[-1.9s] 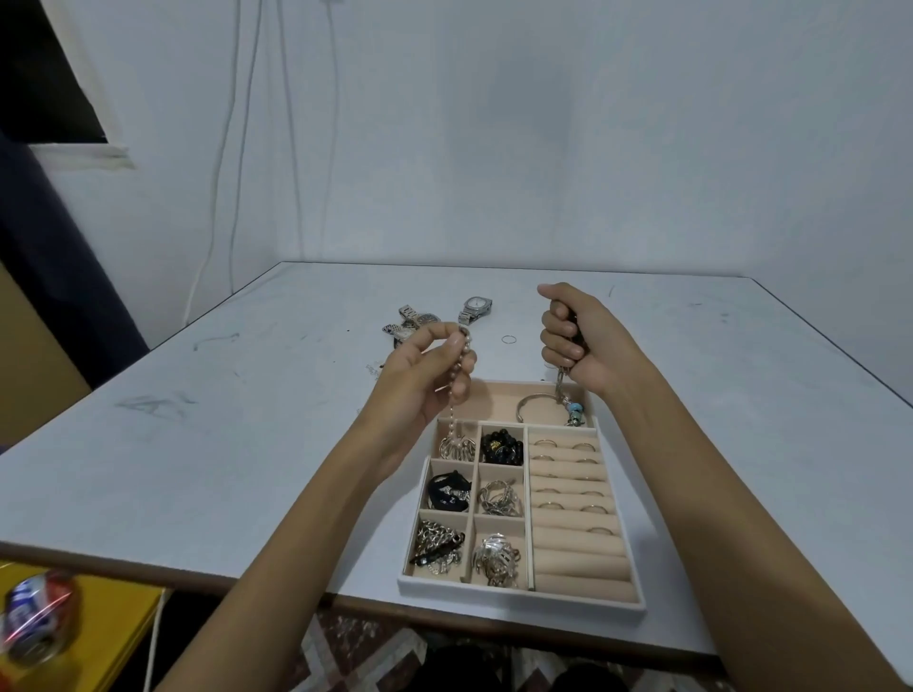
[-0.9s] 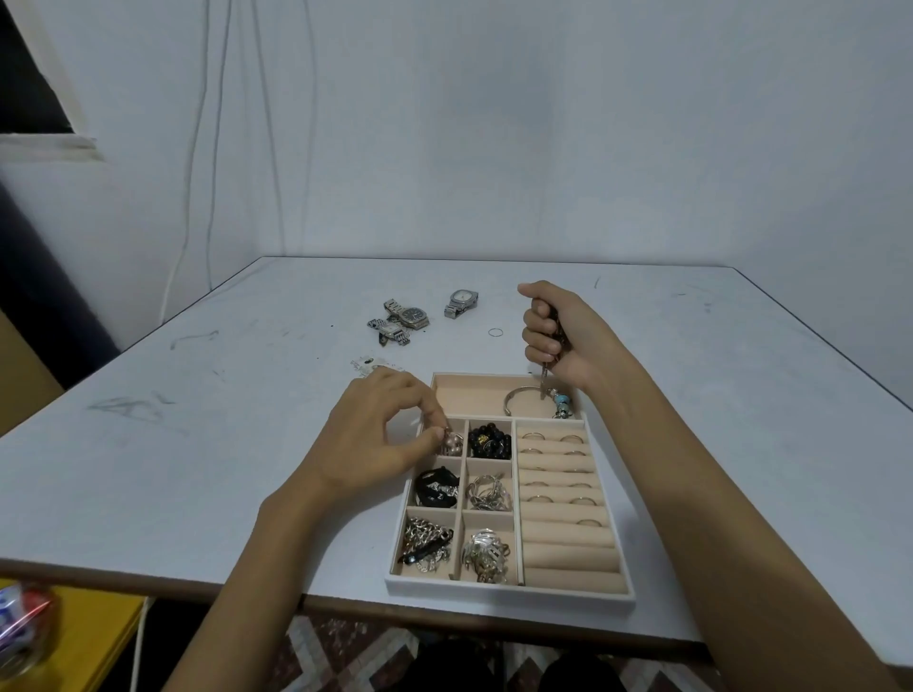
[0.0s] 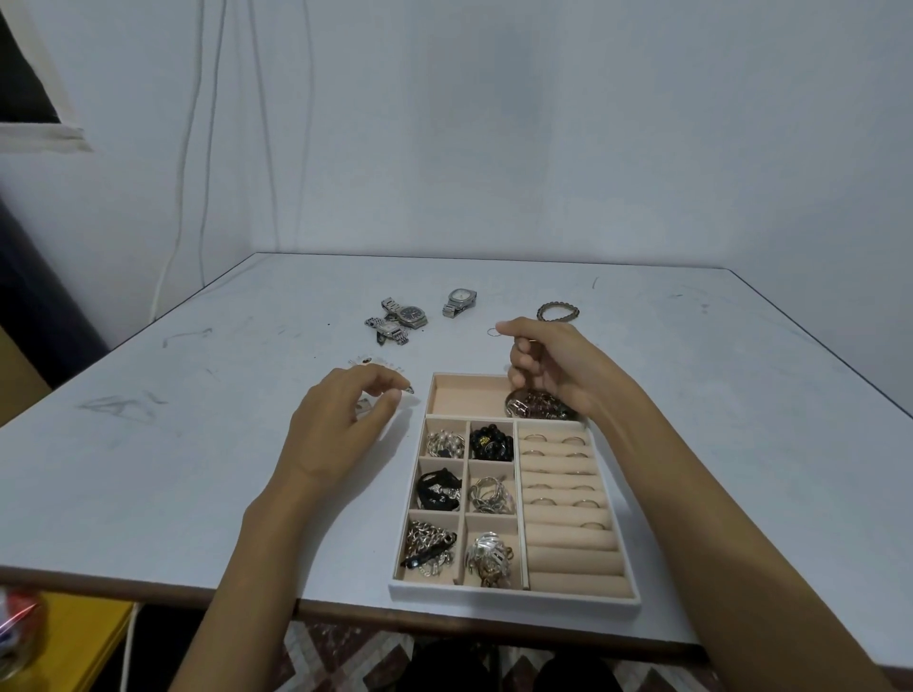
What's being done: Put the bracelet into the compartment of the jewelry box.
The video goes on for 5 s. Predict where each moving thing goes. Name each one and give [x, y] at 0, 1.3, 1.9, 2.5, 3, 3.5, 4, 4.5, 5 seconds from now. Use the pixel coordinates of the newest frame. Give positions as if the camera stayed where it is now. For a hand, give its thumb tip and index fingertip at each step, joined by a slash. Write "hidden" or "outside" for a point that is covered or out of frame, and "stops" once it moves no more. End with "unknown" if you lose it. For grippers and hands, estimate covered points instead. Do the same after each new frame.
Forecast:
thin silver ring: hidden [539, 354] [539, 354] [542, 360] [547, 359] [533, 353] [518, 345] [478, 376] [471, 372]
thin silver ring: hidden [556, 349] [549, 357] hidden hidden hidden [548, 347] [531, 326] [544, 504]
left hand: [394, 389]/[408, 385] [408, 395]/[409, 366] [542, 344]/[543, 338] [538, 356]/[533, 358] [546, 355]/[553, 356] [543, 351]/[545, 369] [515, 345]/[520, 342] [467, 374]/[480, 361] [462, 368]/[469, 356]
right hand: [496, 329]/[525, 345] [553, 351]/[552, 349] [548, 359]/[557, 360] [553, 359]/[568, 368] [546, 355]/[559, 364] [546, 357]/[560, 355] [546, 345]/[556, 341] [529, 324]/[542, 318] [540, 506]/[559, 497]

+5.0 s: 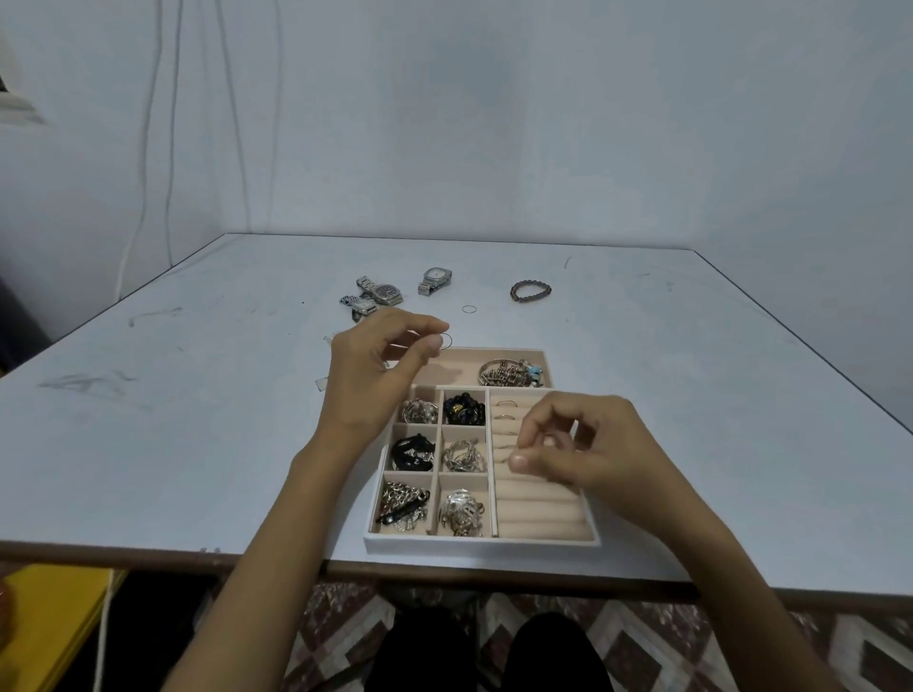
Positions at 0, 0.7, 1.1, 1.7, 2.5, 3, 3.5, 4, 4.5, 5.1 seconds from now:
thin silver ring: [444, 341] [443, 344] [445, 345] [503, 416] [521, 495] stops
thin silver ring: [512, 459] [514, 477] stops
left hand: [435, 336]/[442, 325] [435, 339]/[442, 329] [435, 342]/[443, 332] [501, 417]/[503, 400] [526, 486]/[535, 484] [520, 482]/[534, 493] [478, 395]/[488, 383] [395, 342]/[402, 344] [438, 306]/[446, 302] [466, 309]/[465, 306]
right hand: [509, 462]/[527, 453] [516, 472]/[514, 473] [515, 475]/[514, 479] [582, 433]/[574, 396] [581, 433]/[573, 395] [580, 431]/[573, 393] [578, 434]/[571, 394] [550, 358]/[548, 365] [530, 297]/[525, 293] [538, 285]/[538, 289]

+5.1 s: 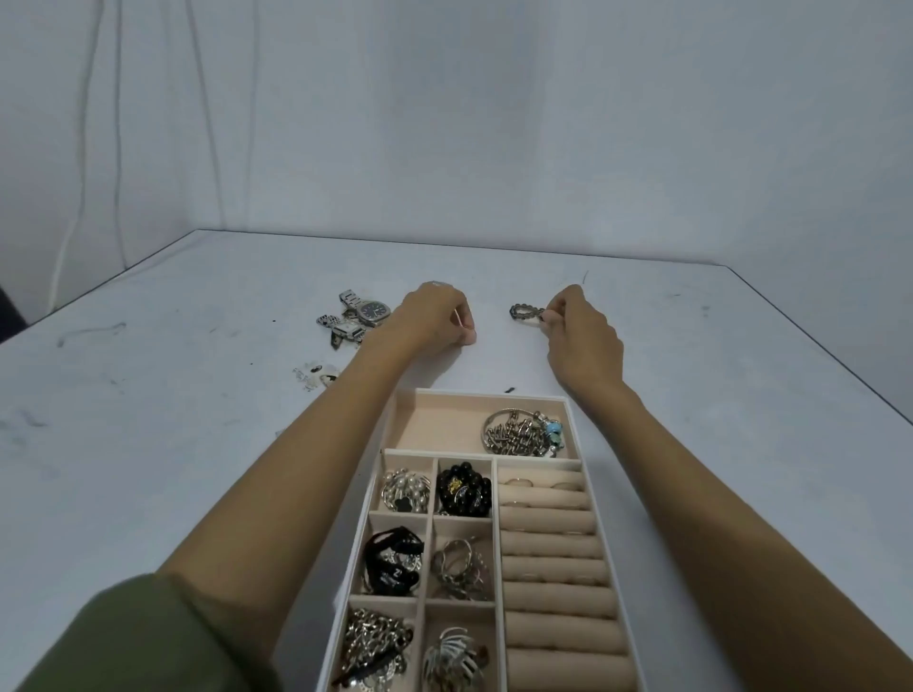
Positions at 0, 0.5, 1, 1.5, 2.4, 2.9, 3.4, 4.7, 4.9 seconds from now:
thin silver ring: [465, 338] [397, 353] [366, 389] [367, 398] [373, 398] [377, 401] [381, 405] [614, 657] [608, 653]
brown beaded bracelet: [529, 312] [545, 314] [473, 439] [437, 685] [448, 658] [446, 672] [451, 660] [462, 652] [462, 652]
left hand: [468, 335]/[466, 330] [394, 347]/[395, 345] [366, 376]/[365, 374] [368, 384]/[367, 384] [371, 387]/[368, 382] [376, 392]/[374, 387] [380, 398]/[378, 396] [637, 664]/[636, 633] [632, 657]/[632, 631]
right hand: [555, 310]/[555, 314] [565, 291]/[563, 282] [512, 390]/[488, 381] [463, 593]/[436, 584] [504, 608]/[439, 639] [470, 640]/[402, 654] [430, 677]/[398, 652] [617, 509]/[605, 450] [617, 508]/[605, 449]

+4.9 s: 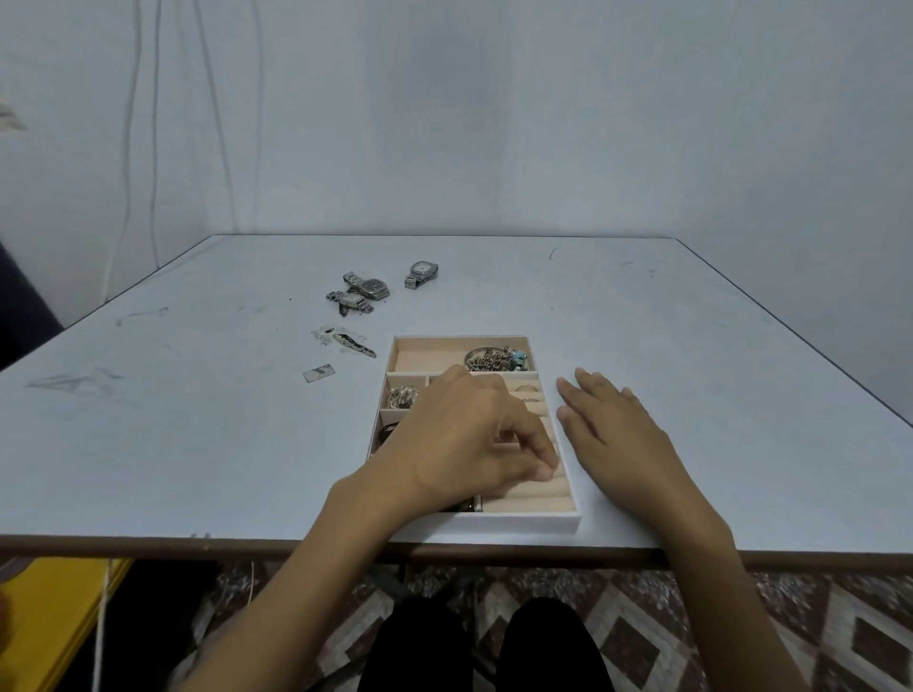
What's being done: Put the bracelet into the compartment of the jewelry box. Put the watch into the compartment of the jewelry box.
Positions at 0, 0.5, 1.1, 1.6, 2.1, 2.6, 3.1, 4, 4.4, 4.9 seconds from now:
slim rectangular silver watch: [349, 301] [349, 301] [349, 301] [359, 307] [341, 313] [334, 314] [324, 326] [332, 333] [334, 333] [346, 310]
silver watch with dark dial: [371, 288] [371, 288] [371, 288] [371, 288] [371, 288] [371, 288] [371, 288] [371, 290] [396, 243] [472, 275]
left hand: [561, 466]/[562, 453] [553, 459]/[562, 450] [548, 442]/[551, 436] [342, 321]/[364, 301] [334, 316]/[340, 302] [341, 319]/[338, 301] [343, 296]/[329, 314] [327, 300]/[329, 307] [328, 303]/[331, 303] [348, 289]/[346, 280]
right hand: [565, 402]/[558, 368] [565, 404]/[559, 369] [564, 402]/[558, 368] [562, 401]/[556, 366] [564, 400]/[556, 362] [558, 402]/[550, 365] [452, 275]/[448, 285] [366, 302]/[373, 290] [392, 259]/[391, 254] [467, 268]/[460, 272]

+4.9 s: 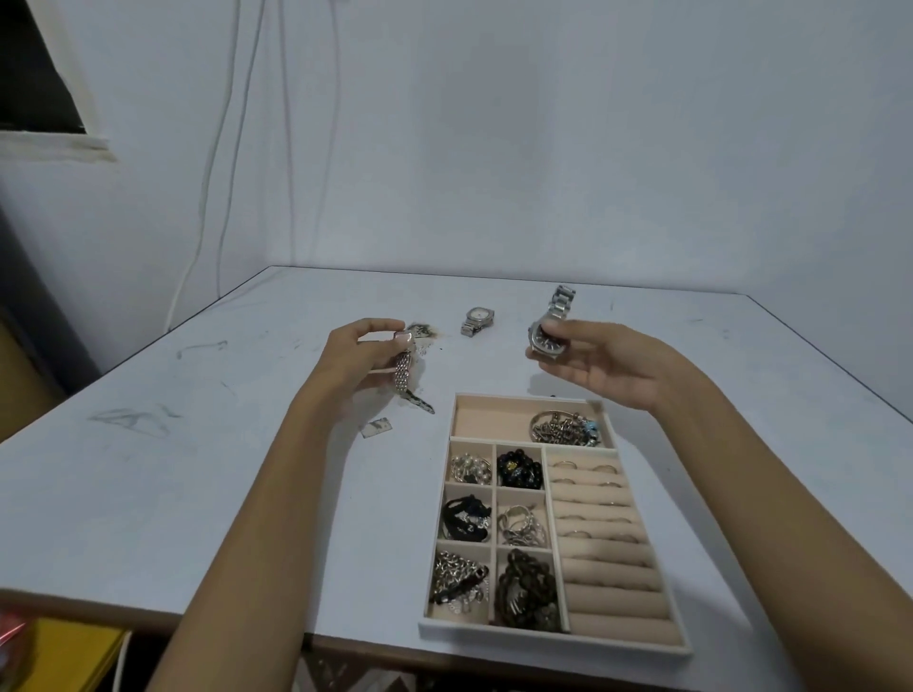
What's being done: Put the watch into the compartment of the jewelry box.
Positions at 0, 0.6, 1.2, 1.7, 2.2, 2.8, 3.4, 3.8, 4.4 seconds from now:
slim rectangular silver watch: [404, 358] [480, 396] [473, 411] [471, 418] [467, 413] [462, 385] [476, 393] [470, 405] [467, 417]
silver watch with dark dial: [548, 337] [575, 347] [565, 354] [563, 357] [556, 363] [554, 366] [553, 367] [550, 372] [537, 382]
left hand: [412, 341]/[409, 330] [485, 381]/[484, 368] [483, 399]/[482, 396] [482, 412]/[483, 400] [479, 403]/[489, 405] [470, 383]/[477, 373] [482, 383]/[490, 370] [480, 404]/[484, 386] [480, 408]/[474, 403]
right hand: [544, 329]/[532, 331] [572, 339]/[570, 318] [563, 345]/[560, 325] [557, 347]/[555, 327] [550, 356]/[551, 334] [548, 360]/[548, 336] [547, 361]/[549, 337] [543, 367]/[548, 341] [531, 378]/[534, 356]

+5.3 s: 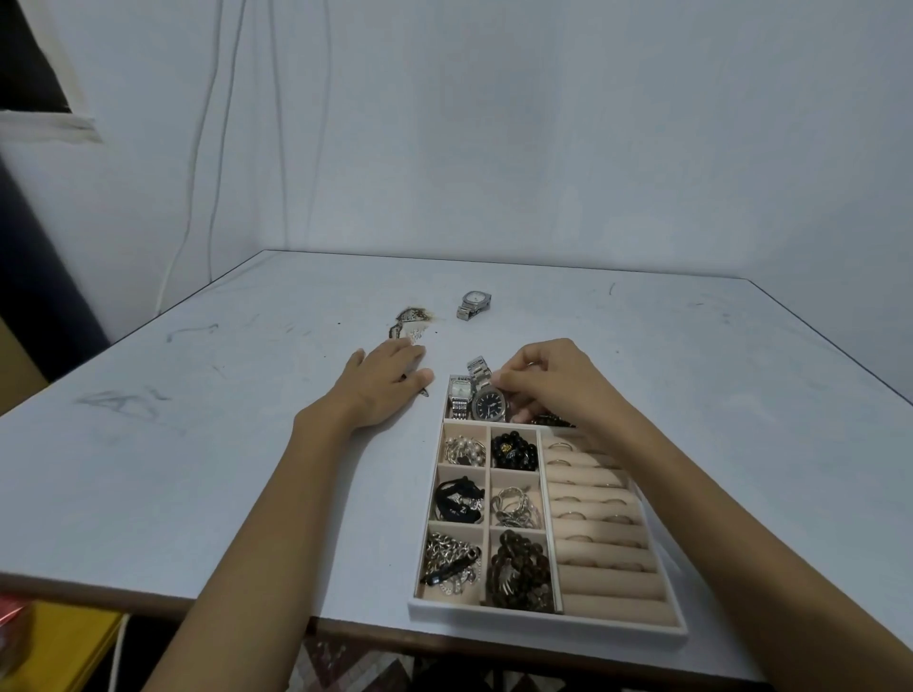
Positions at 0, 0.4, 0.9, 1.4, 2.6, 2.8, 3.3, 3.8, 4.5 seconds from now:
silver watch with dark dial: [489, 402] [486, 400] [489, 384] [485, 390] stops
silver watch with white dial: [475, 302] [475, 302] [475, 302] [475, 302] [475, 302] [475, 302] [465, 298] [499, 276] [515, 365]
right hand: [491, 378]/[500, 387] [483, 402]/[495, 389] [501, 384]/[491, 370] [494, 381]/[494, 375] [497, 303]/[504, 309] [481, 303]/[494, 308] [462, 312]/[475, 302] [499, 275]/[498, 279] [517, 359]/[520, 366]

